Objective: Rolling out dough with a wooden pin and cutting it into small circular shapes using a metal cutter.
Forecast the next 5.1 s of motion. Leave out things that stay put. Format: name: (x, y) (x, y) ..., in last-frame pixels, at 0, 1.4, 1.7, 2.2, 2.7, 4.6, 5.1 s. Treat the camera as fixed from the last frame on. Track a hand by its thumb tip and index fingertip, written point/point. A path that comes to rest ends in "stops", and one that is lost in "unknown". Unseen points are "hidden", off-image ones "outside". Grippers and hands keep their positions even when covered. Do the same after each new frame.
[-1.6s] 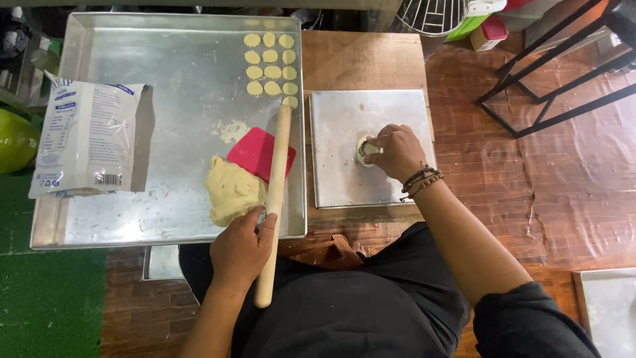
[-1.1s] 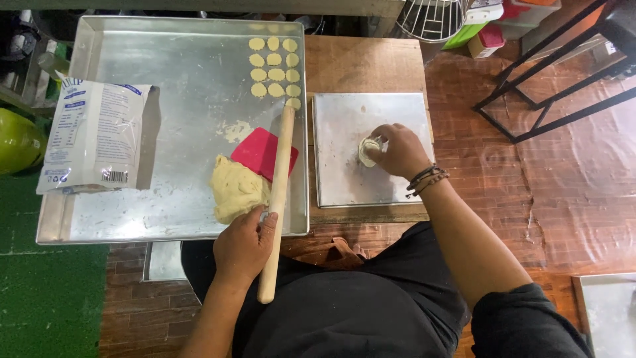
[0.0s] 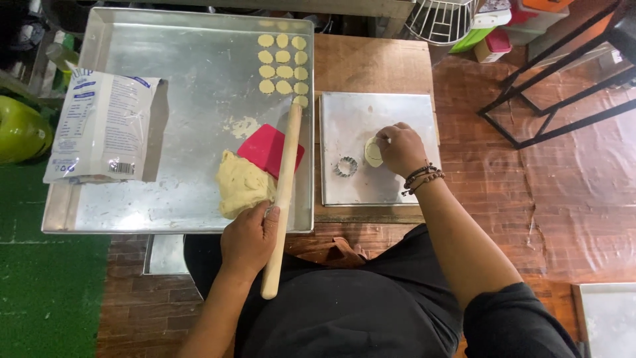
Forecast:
thin dough trimming: (373, 149) (377, 147) (375, 160) (380, 163) hidden hidden hidden
left hand: (279, 208)/(269, 204) (278, 208)/(270, 204) (279, 208)/(270, 203) (189, 196)/(189, 196) (105, 180)/(110, 195) unknown
right hand: (381, 141)/(379, 136) (389, 142)/(385, 139) (386, 162)/(376, 161) (366, 160)/(385, 163) (376, 163)/(381, 170) (279, 178)/(271, 173) (343, 163)/(349, 151)

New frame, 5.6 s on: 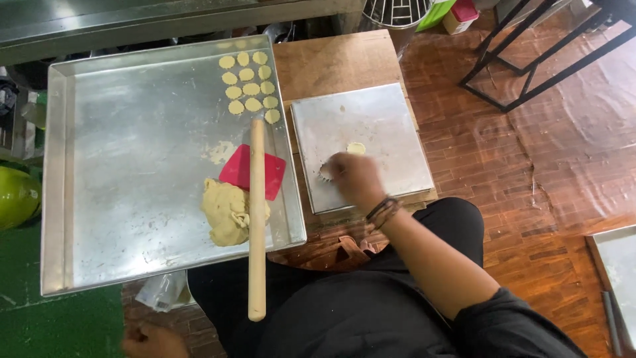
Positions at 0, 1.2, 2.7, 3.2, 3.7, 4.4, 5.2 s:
wooden rolling pin: (257, 218) (185, 219) (134, 197) (143, 199) stops
red plastic dough scraper: (252, 172) (248, 169) (374, 131) (390, 162) (387, 155) (381, 155) (384, 160)
left hand: (142, 326)/(137, 329) (222, 266)/(206, 257) (195, 215)/(158, 216) (347, 190)/(348, 170) (352, 194)/(349, 175) stops
right hand: (329, 167)/(325, 173) (258, 172)/(255, 156) (378, 130)/(391, 117) (395, 159)/(407, 149) (388, 154)/(402, 143) (385, 153)/(397, 142) (389, 156)/(399, 144)

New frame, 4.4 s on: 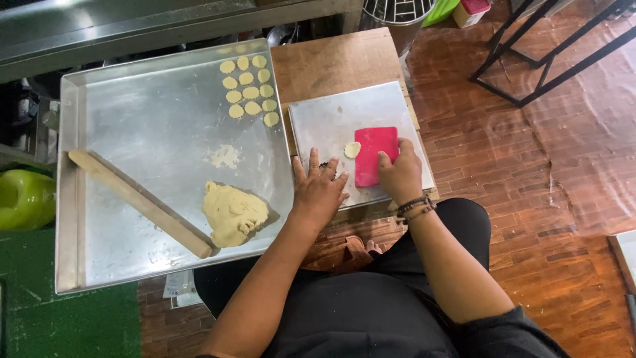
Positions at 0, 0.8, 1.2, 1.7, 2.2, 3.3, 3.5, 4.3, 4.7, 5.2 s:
red plastic dough scraper: (377, 156) (379, 161) (378, 164) (375, 161) (368, 169) (374, 170) (374, 170) (410, 155) (417, 161) (437, 151)
large metal baking tray: (177, 162) (177, 162) (177, 162) (177, 162) (177, 162) (177, 162) (177, 162) (177, 162) (185, 163) (213, 160)
small flat metal tray: (359, 146) (359, 146) (359, 146) (359, 146) (359, 146) (359, 146) (359, 146) (359, 146) (362, 147) (379, 140)
small cut dough round: (352, 150) (352, 150) (352, 151) (351, 151) (348, 154) (319, 141) (268, 131) (287, 121) stops
left hand: (347, 195)/(346, 177) (346, 195)/(345, 177) (347, 193)/(345, 177) (346, 193)/(344, 177) (347, 194)/(345, 181) (314, 144)/(313, 139) (267, 133)/(266, 126) (301, 166)/(283, 160) (305, 171)/(299, 173) (332, 164)/(326, 163)
right hand: (380, 154)/(393, 143) (384, 157)/(395, 145) (382, 161)/(395, 149) (380, 158)/(392, 145) (377, 163)/(379, 152) (381, 163)/(382, 152) (379, 164)/(382, 152) (425, 152)/(423, 161) (434, 155)/(431, 162) (454, 145)/(450, 153)

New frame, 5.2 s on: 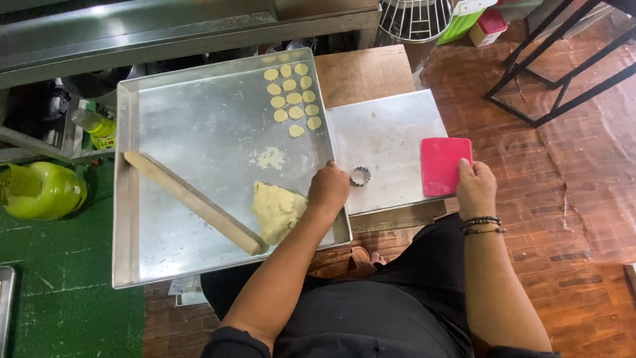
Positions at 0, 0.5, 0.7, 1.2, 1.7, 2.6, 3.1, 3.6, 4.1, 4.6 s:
wooden rolling pin: (192, 202) (192, 202) (192, 202) (173, 211) (146, 210) (156, 199) (139, 171) (144, 163) (149, 165) (149, 165)
red plastic dough scraper: (446, 166) (451, 160) (445, 160) (395, 151) stops
large lump of dough: (278, 211) (278, 211) (278, 211) (278, 211) (271, 212) (282, 197) (280, 197) (172, 228) (182, 227) (183, 221)
left hand: (340, 173)/(335, 172) (352, 171)/(338, 166) (326, 183)/(320, 168) (218, 241)/(234, 217) (206, 248)/(216, 229) (194, 226)/(174, 205) (143, 212)/(139, 191) (142, 208)/(140, 195) (174, 232)/(177, 211) (182, 229)/(178, 215)
right hand: (463, 160)/(459, 168) (465, 155)/(463, 162) (454, 156)/(458, 162) (370, 151)/(380, 139) (278, 247)/(252, 213) (287, 190)/(278, 180) (283, 182)/(276, 173) (202, 204)/(203, 196) (237, 228)/(238, 224) (217, 236)/(212, 230)

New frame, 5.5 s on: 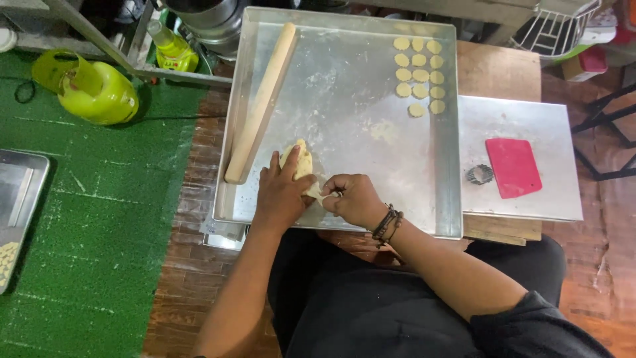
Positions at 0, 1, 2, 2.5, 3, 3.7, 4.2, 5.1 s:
small pinch of dough: (318, 194) (327, 194) (373, 188) hidden hidden hidden (416, 190) (387, 217)
left hand: (310, 198)/(314, 184) (303, 183)/(303, 177) (352, 185)/(342, 161) (415, 178)/(425, 157) (444, 204)/(443, 147) (463, 232)/(460, 148) (412, 190)/(420, 170) (382, 214)/(379, 216)
right hand: (326, 200)/(323, 194) (328, 200)/(331, 193) (373, 195)/(375, 183) (434, 178)/(408, 163) (418, 197)/(404, 176) (424, 202)/(390, 181) (411, 194)/(401, 167) (387, 222)/(389, 216)

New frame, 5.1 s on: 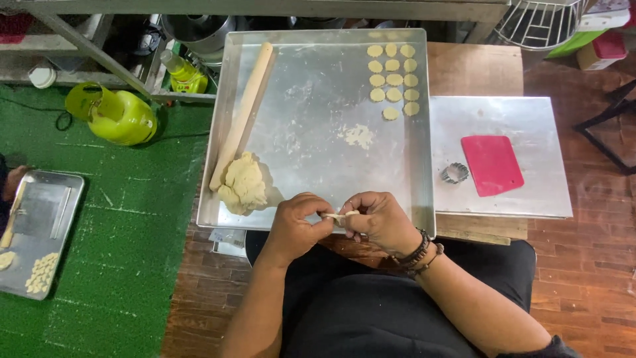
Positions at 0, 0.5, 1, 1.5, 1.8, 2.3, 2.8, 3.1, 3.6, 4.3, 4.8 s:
left hand: (334, 213)/(330, 215) (236, 191)/(232, 180) (255, 187)/(251, 175) (262, 192)/(258, 176) (333, 222)/(339, 207) (305, 206)/(307, 202) (237, 193)/(225, 179) (244, 185)/(240, 186) (219, 202)/(220, 194) (360, 186)/(363, 159) (393, 235)/(390, 156)
right hand: (341, 221)/(343, 215) (350, 203)/(345, 199) (341, 208)/(343, 201) (337, 211)/(340, 200) (338, 213)/(340, 207) (338, 222)/(340, 215) (344, 208)/(340, 200) (342, 207)/(344, 195) (344, 206)/(347, 196) (367, 172)/(349, 173) (419, 194)/(360, 167)

